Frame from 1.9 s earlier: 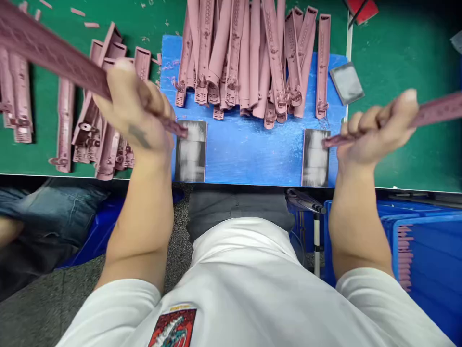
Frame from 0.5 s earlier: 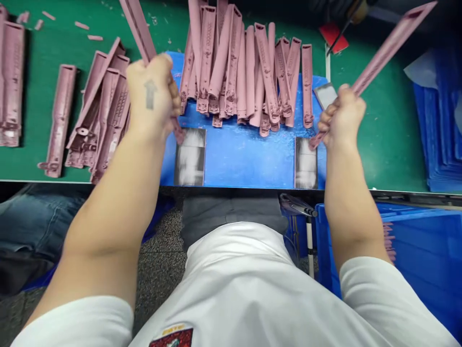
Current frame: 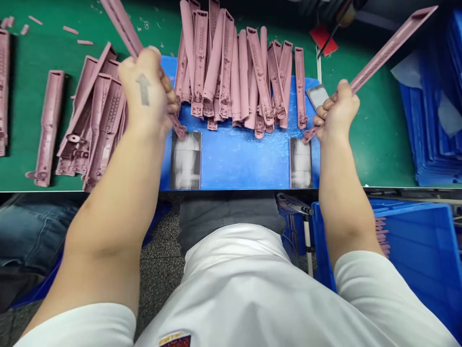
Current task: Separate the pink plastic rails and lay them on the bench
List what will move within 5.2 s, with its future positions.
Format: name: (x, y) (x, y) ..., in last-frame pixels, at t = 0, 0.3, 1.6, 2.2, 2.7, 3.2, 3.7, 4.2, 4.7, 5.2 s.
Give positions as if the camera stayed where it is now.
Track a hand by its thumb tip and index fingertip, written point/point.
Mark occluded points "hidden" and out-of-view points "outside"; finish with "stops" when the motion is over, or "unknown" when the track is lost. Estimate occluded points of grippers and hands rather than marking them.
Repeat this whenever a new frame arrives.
pink plastic rail: (141, 60) (141, 59) (104, 80) (68, 107) (120, 81) (143, 160) (96, 192) (110, 83) (121, 97) (81, 102)
pink plastic rail: (367, 74) (342, 82) (369, 110) (377, 145) (380, 103) (343, 174) (383, 163) (366, 126) (380, 117) (370, 134)
left hand: (165, 67)/(153, 80) (164, 72)/(153, 84) (150, 68)/(149, 121) (144, 107)/(155, 144) (161, 93)/(155, 119) (144, 189)/(170, 178) (156, 177)/(162, 149) (163, 88)/(154, 118) (152, 97)/(146, 124) (116, 90)/(122, 107)
right hand: (335, 76)/(330, 104) (327, 89)/(326, 104) (358, 97)/(332, 131) (338, 129)/(317, 140) (342, 111)/(325, 133) (345, 183)/(332, 179) (352, 163)/(351, 150) (352, 113)/(339, 135) (364, 110)/(343, 136) (364, 105)/(346, 131)

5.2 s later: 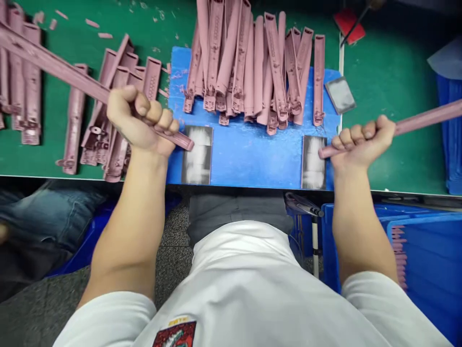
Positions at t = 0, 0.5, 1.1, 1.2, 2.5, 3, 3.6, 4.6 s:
pink plastic rail: (94, 89) (153, 67) (173, 54) (175, 63) (156, 237) (152, 58) (159, 55) (152, 239)
pink plastic rail: (397, 128) (384, 82) (374, 66) (364, 71) (377, 229) (404, 79) (395, 61) (380, 230)
left hand: (127, 77)/(133, 95) (175, 73)/(163, 84) (194, 70)/(178, 82) (195, 73)/(181, 80) (195, 182)/(179, 194) (173, 76)/(168, 80) (159, 56)/(177, 82) (180, 177)/(187, 176)
right hand: (393, 94)/(369, 124) (353, 74)/(346, 107) (338, 77)/(339, 101) (335, 78)/(336, 99) (345, 181)/(329, 181) (369, 79)/(339, 116) (364, 71)/(347, 94) (349, 181)/(331, 175)

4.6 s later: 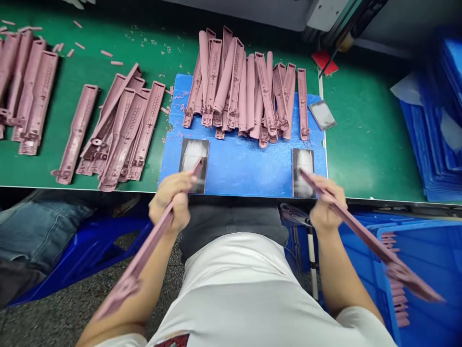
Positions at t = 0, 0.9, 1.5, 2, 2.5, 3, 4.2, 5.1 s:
pink plastic rail: (148, 246) (158, 220) (270, 82) hidden hidden hidden hidden hidden
pink plastic rail: (365, 234) (361, 206) (281, 104) hidden hidden hidden hidden hidden
pink plastic rail: (147, 130) (147, 130) (147, 130) (147, 130) (156, 131) (168, 126) (242, 120) (389, 176)
pink plastic rail: (110, 111) (110, 111) (110, 111) (110, 111) (110, 111) (110, 111) (125, 112) (115, 158)
pink plastic rail: (78, 133) (78, 133) (78, 133) (78, 133) (78, 133) (78, 133) (110, 132) (103, 140)
left hand: (179, 185)/(185, 186) (201, 170)/(210, 162) (248, 112)/(264, 111) (130, 172)/(120, 157) (138, 179)/(144, 168) (163, 170)/(158, 154) (126, 123)/(126, 127) (158, 148)/(150, 169)
right hand: (333, 189)/(319, 184) (343, 176)/(332, 160) (288, 96)/(276, 87) (217, 180)/(209, 184) (175, 158)/(181, 159) (162, 135)/(174, 141) (227, 174)/(242, 179) (361, 168)/(337, 181)

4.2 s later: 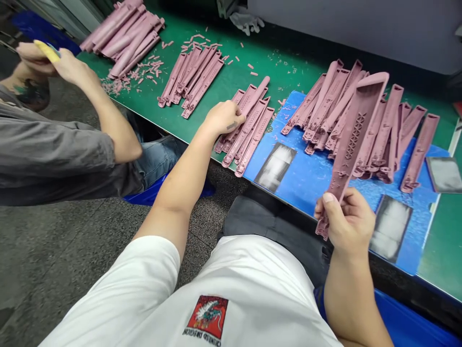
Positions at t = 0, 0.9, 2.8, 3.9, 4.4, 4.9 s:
pink plastic rail: (352, 149) outside hidden outside outside outside
pink plastic rail: (245, 111) (264, 145) (319, 143) (254, 152) stops
left hand: (241, 118)/(238, 121) (293, 150)/(263, 160) (330, 167)/(288, 183) (285, 147)/(255, 160) (278, 143)/(252, 157) unknown
right hand: (324, 191)/(327, 201) outside/(452, 263) unknown

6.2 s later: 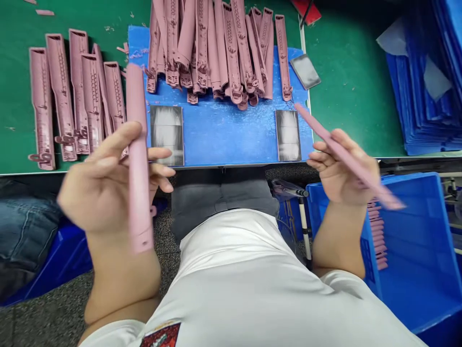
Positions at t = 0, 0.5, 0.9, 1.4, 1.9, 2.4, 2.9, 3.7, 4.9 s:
pink plastic rail: (346, 157) (343, 120) (370, 106) (360, 79) (369, 108) (354, 54) (344, 37) (365, 25) (338, 49)
pink plastic rail: (139, 159) (6, 68) (63, 105) (37, 41) (32, 98) (78, 26) (91, 22) outside (80, 23)
left hand: (122, 150)/(134, 125) (91, 59)/(104, 102) (57, 49)/(91, 118) (65, 48)/(82, 84) (65, 57)/(83, 89) (108, 53)/(99, 66) (123, 45)/(111, 58) (119, 37)/(118, 66) (146, 73)/(139, 110)
right hand: (357, 143)/(337, 136) (348, 108)/(347, 108) (368, 80)/(340, 122) (381, 71)/(350, 98) (374, 66)/(343, 100) (346, 60)/(335, 88) (314, 49)/(316, 81) (348, 20)/(325, 80) (295, 81)/(304, 113)

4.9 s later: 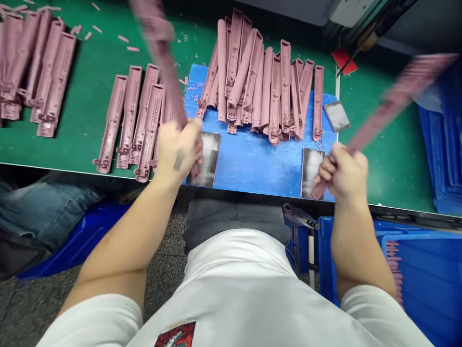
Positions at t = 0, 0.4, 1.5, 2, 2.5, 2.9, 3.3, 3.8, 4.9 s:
pink plastic rail: (375, 123) (389, 216) (346, 204) (374, 120) (265, 88) hidden hidden hidden hidden
pink plastic rail: (172, 85) (98, 201) (152, 240) (151, 132) (229, 77) stops
pink plastic rail: (175, 132) (175, 132) (175, 132) (175, 132) (175, 132) (175, 132) (158, 137) (171, 155) (393, 153)
pink plastic rail: hidden (160, 130) (160, 130) (160, 130) (160, 130) (160, 130) (160, 130) (160, 130) (142, 97)
left hand: (206, 119)/(192, 144) (198, 145)/(185, 173) (204, 166)/(204, 174) (206, 80)/(214, 66) (210, 83)/(230, 65) (147, 170)/(147, 158) (167, 182)/(170, 194) (183, 223)/(180, 234) (168, 128)/(168, 127)
right hand: (330, 139)/(333, 164) (366, 170)/(341, 179) (331, 168)/(317, 170) (303, 112)/(301, 102) (243, 90)/(243, 85) (229, 127)/(236, 131) (177, 162)/(191, 167) (161, 149)/(178, 139) (400, 141)/(368, 164)

